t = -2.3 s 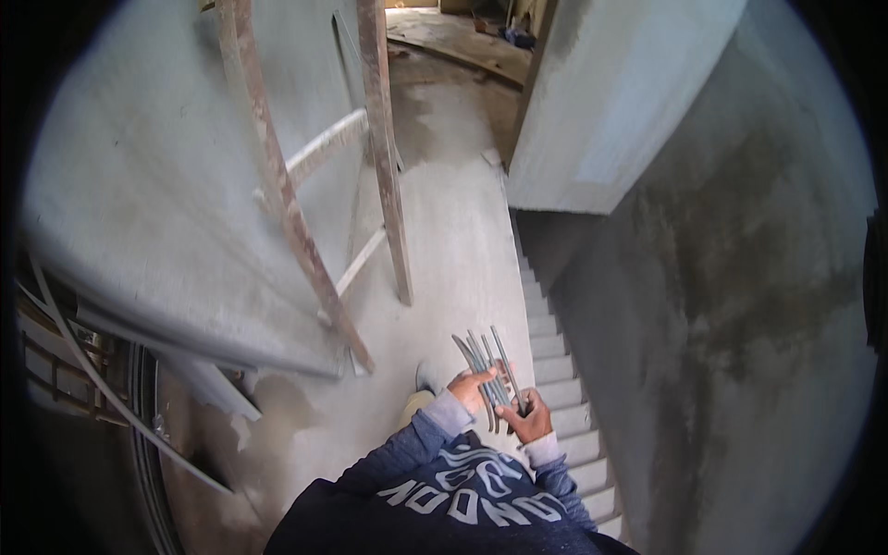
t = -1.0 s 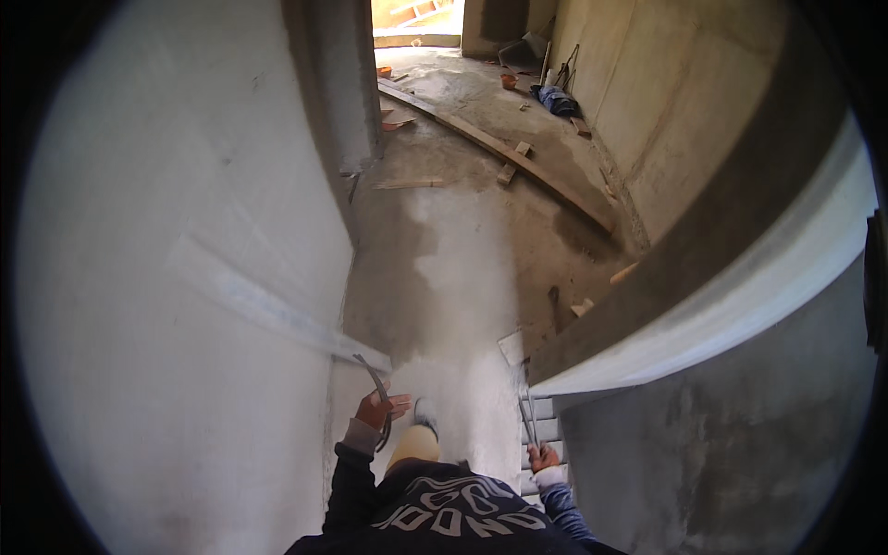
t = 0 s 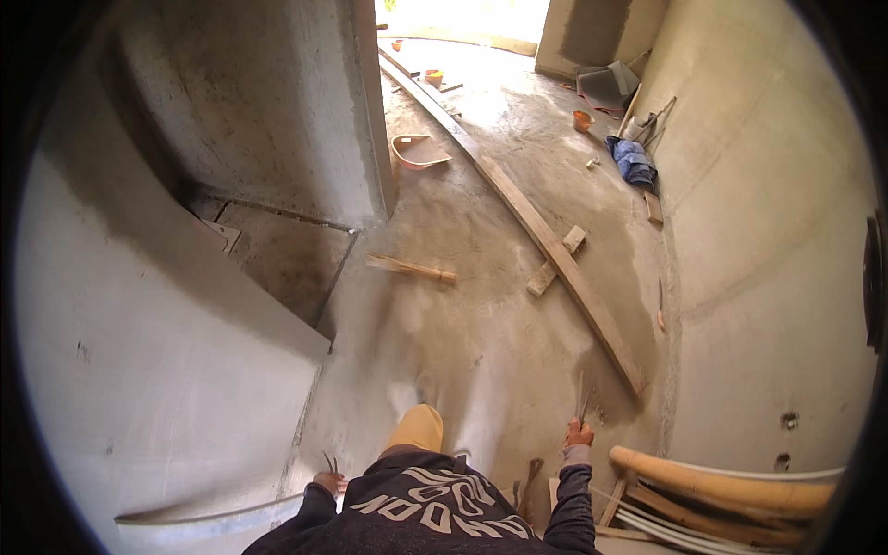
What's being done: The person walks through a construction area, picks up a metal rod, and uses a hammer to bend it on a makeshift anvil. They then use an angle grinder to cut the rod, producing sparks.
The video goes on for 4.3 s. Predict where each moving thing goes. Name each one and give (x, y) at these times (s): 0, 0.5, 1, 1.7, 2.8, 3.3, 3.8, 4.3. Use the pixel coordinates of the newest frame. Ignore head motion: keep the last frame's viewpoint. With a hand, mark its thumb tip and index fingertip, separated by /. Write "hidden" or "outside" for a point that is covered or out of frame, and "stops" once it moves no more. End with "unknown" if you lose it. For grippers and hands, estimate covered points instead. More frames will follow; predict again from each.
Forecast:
curved blue-grey steel rod: (334, 468) (373, 276) hidden hidden hidden (388, 56) (364, 43) (354, 47)
curved rusty steel rod: (329, 466) (368, 278) hidden hidden hidden (387, 57) (364, 43) (353, 47)
bunch of short straight steel rods: (581, 405) (547, 328) (547, 211) (539, 124) (484, 54) (429, 42) (396, 38) (378, 47)
left hand: (340, 481)/(343, 481) (369, 306)/(373, 308) (415, 228)/(416, 230) (445, 170)/(441, 175) (434, 110)/(433, 112) (391, 80)/(393, 82) (363, 63)/(363, 66) (355, 66)/(355, 68)
right hand: (570, 422)/(570, 432) (537, 361)/(534, 371) (556, 275)/(560, 287) (547, 155)/(550, 159) (490, 69)/(494, 72) (441, 60)/(444, 61) (404, 54)/(407, 56) (387, 60)/(390, 62)

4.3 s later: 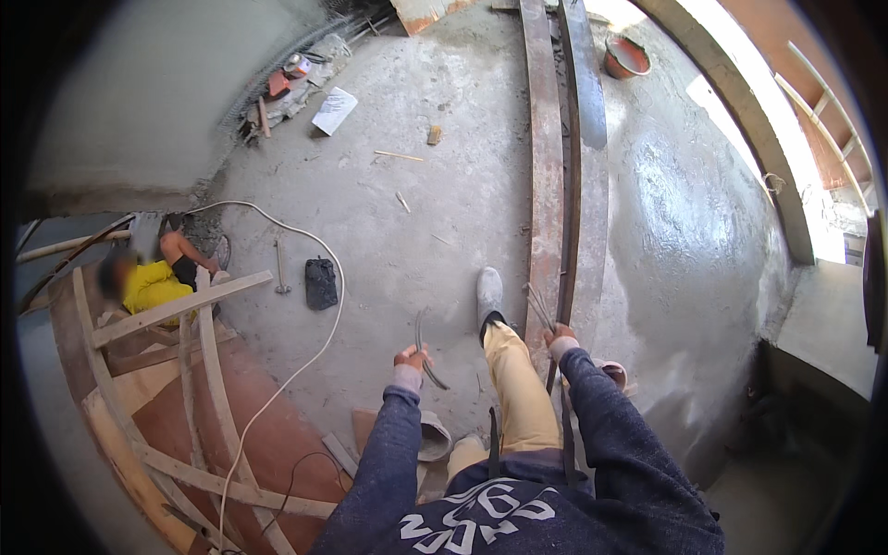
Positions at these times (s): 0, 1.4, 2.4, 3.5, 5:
blue angle grinder: outside outside outside outside (114, 143)
long steel bending bar: (179, 518) (179, 518) (179, 518) (186, 509) (422, 37)
curved blue-grey steel rod: (423, 358) (472, 192) stops
curved rusty steel rod: (420, 361) (466, 190) stops
bunch of short straight steel rods: (541, 309) (485, 198) stops
left hand: (425, 350)/(425, 345) (432, 474)/(445, 475) (285, 502)/(298, 498) outside (145, 138)/(161, 144)
right hand: (544, 332)/(551, 331) (571, 381)/(573, 375) (340, 283)/(345, 271) (208, 506)/(207, 498) (498, 144)/(511, 147)

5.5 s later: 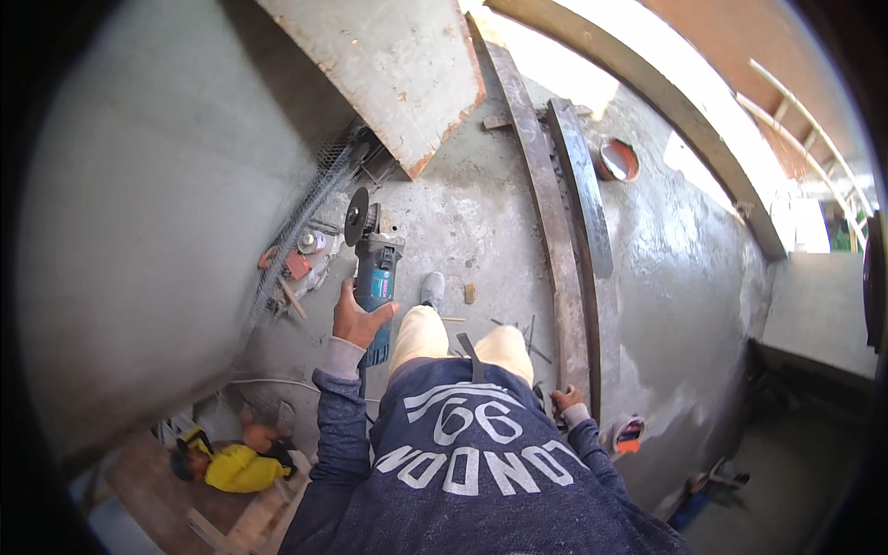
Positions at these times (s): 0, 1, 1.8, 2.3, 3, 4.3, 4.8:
blue angle grinder: (375, 271) (444, 199) (417, 208) (448, 207) stops
long steel bending bar: (561, 350) (554, 328) (473, 386) (478, 388) (473, 394) (569, 257) (661, 145)
curved blue-grey steel rod: (513, 339) (513, 339) (513, 339) (513, 339) (501, 344) (514, 163) hidden
curved rusty steel rod: (507, 337) (507, 337) (507, 337) (507, 337) (501, 341) (512, 162) hidden
left hand: (395, 305)/(365, 283) (451, 208)/(427, 202) (413, 218)/(406, 217) (495, 319)/(499, 317) (484, 343)/(481, 337) (502, 174)/(500, 181) (473, 206)/(478, 214)
right hand: (551, 394)/(566, 386) (550, 339)/(553, 349) (480, 366)/(476, 373) (494, 383)/(491, 390) (489, 395)/(489, 403) (569, 251)/(568, 263) (642, 153)/(644, 160)

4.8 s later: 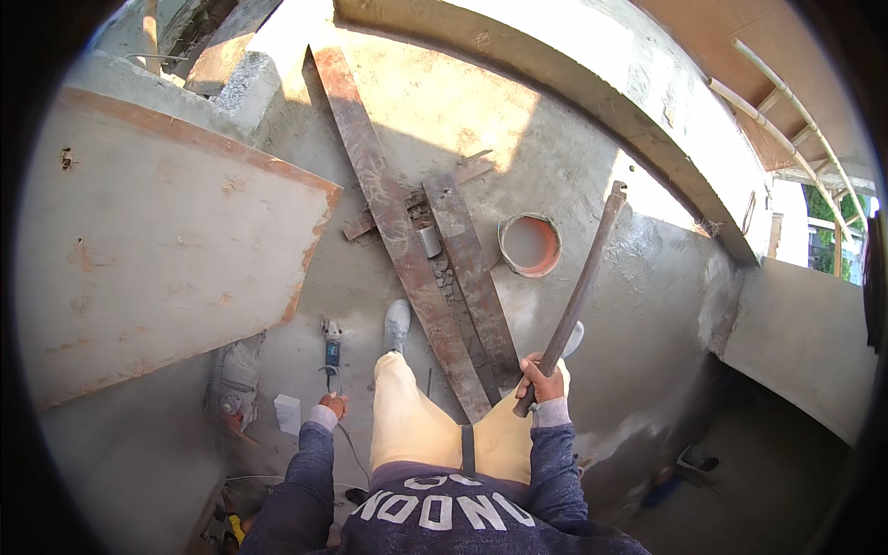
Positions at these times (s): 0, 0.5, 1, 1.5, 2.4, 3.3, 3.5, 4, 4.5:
long steel bending bar: (577, 298) (538, 190) (545, 193) (577, 193) (465, 96) hidden hidden (482, 129) (482, 129)
curved blue-grey steel rod: hidden hidden hidden (609, 349) (542, 267) (593, 297) (603, 295) (621, 305) (597, 302)
curved rusty steel rod: hidden hidden hidden (605, 349) (539, 270) (585, 305) (593, 304) (622, 313) (594, 311)
cement-stained orange bucket: (530, 244) (530, 244) (530, 244) (530, 244) (530, 244) (521, 247) (525, 249) (567, 287) (578, 276)
left hand: (338, 395)/(346, 400) (479, 503)/(484, 498) (648, 456)/(651, 450) (620, 350)/(621, 343) (561, 258)/(555, 251) (601, 287)/(587, 285) (610, 285)/(595, 283) (631, 287)/(618, 290) (615, 285)/(599, 287)
right hand: (527, 361)/(533, 361) (542, 244)/(543, 238) (561, 241)/(558, 236) (592, 212)/(591, 216) (507, 104)/(501, 96) (507, 258)/(500, 257) (541, 273)/(536, 274) (600, 292)/(598, 295) (600, 292)/(597, 299)

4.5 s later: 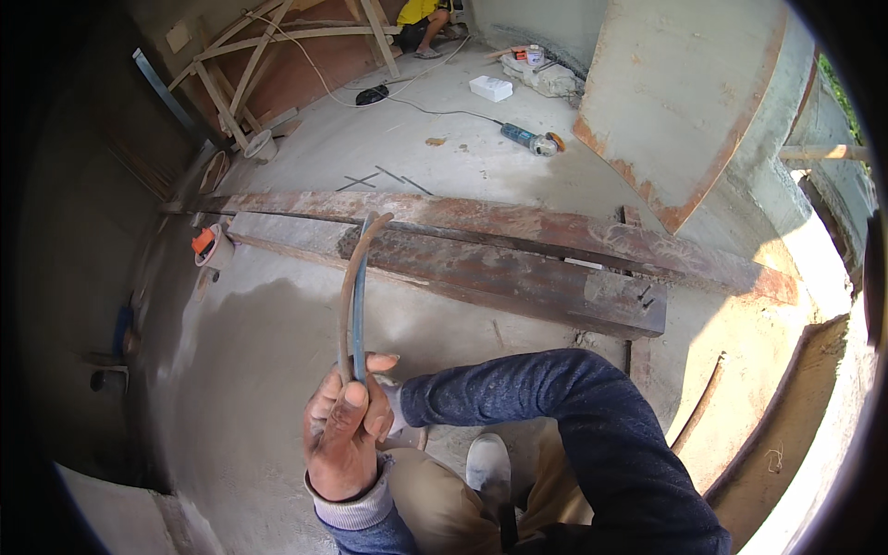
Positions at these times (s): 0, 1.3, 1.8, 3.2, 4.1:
long steel bending bar: (698, 405) (698, 405) (698, 405) (681, 433) (639, 377)
curved blue-grey steel rod: (358, 319) (636, 327) (621, 325) (631, 298) (623, 298)
curved rusty steel rod: (347, 305) (522, 264) (541, 277) stops
cement-stained orange bucket: (395, 427) (375, 412) stops
left hand: (353, 382)/(382, 359) (523, 266)/(521, 257) (581, 350)/(591, 329) (597, 307)/(592, 310) (592, 313)/(583, 317)
right hand: (348, 423)/(340, 414) (613, 338)/(606, 339) (598, 336)/(593, 337) (639, 485)/(642, 492) (639, 466)/(655, 449)

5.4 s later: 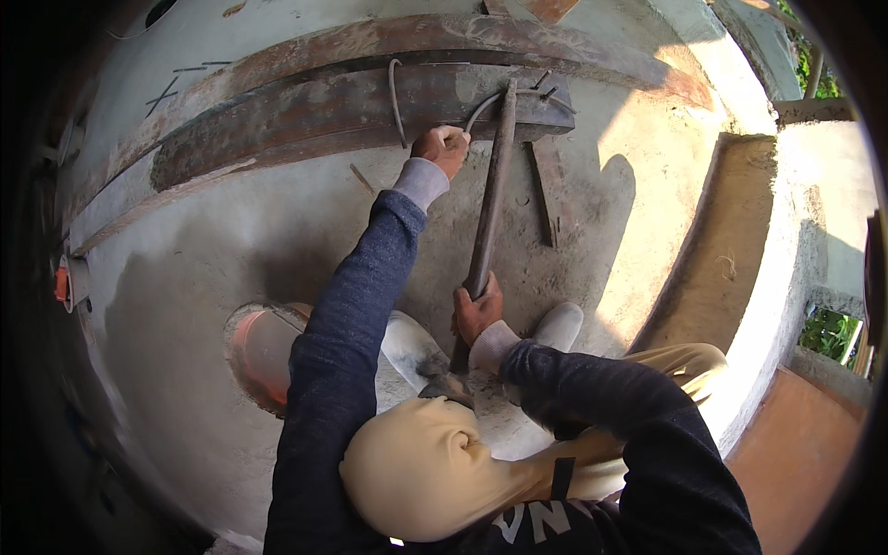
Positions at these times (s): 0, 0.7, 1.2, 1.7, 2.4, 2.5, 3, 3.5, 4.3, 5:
long steel bending bar: (487, 229) (458, 174) (458, 177) (490, 185) (473, 180) (473, 177) (477, 160) (526, 185) (512, 191) (479, 186)
curved blue-grey steel rod: (502, 94) (497, 85) (484, 84) (495, 87) (491, 91) (489, 89) (483, 91) (487, 92) stops
left hand: (469, 138)/(457, 140) (460, 209)/(439, 213) (439, 110)/(422, 103) (444, 120)/(436, 120) (444, 123)/(431, 126) (443, 127)/(430, 133) (442, 133)/(429, 138) (449, 126)/(450, 134) stops
right hand: (455, 289)/(468, 277) (390, 250)/(408, 244) (392, 260)/(405, 254) (436, 274)/(448, 260) (413, 265)/(423, 259) (408, 261)/(416, 257) (414, 243)/(416, 240) (495, 280)/(497, 279) (479, 279)/(481, 281) (425, 262)/(432, 263)

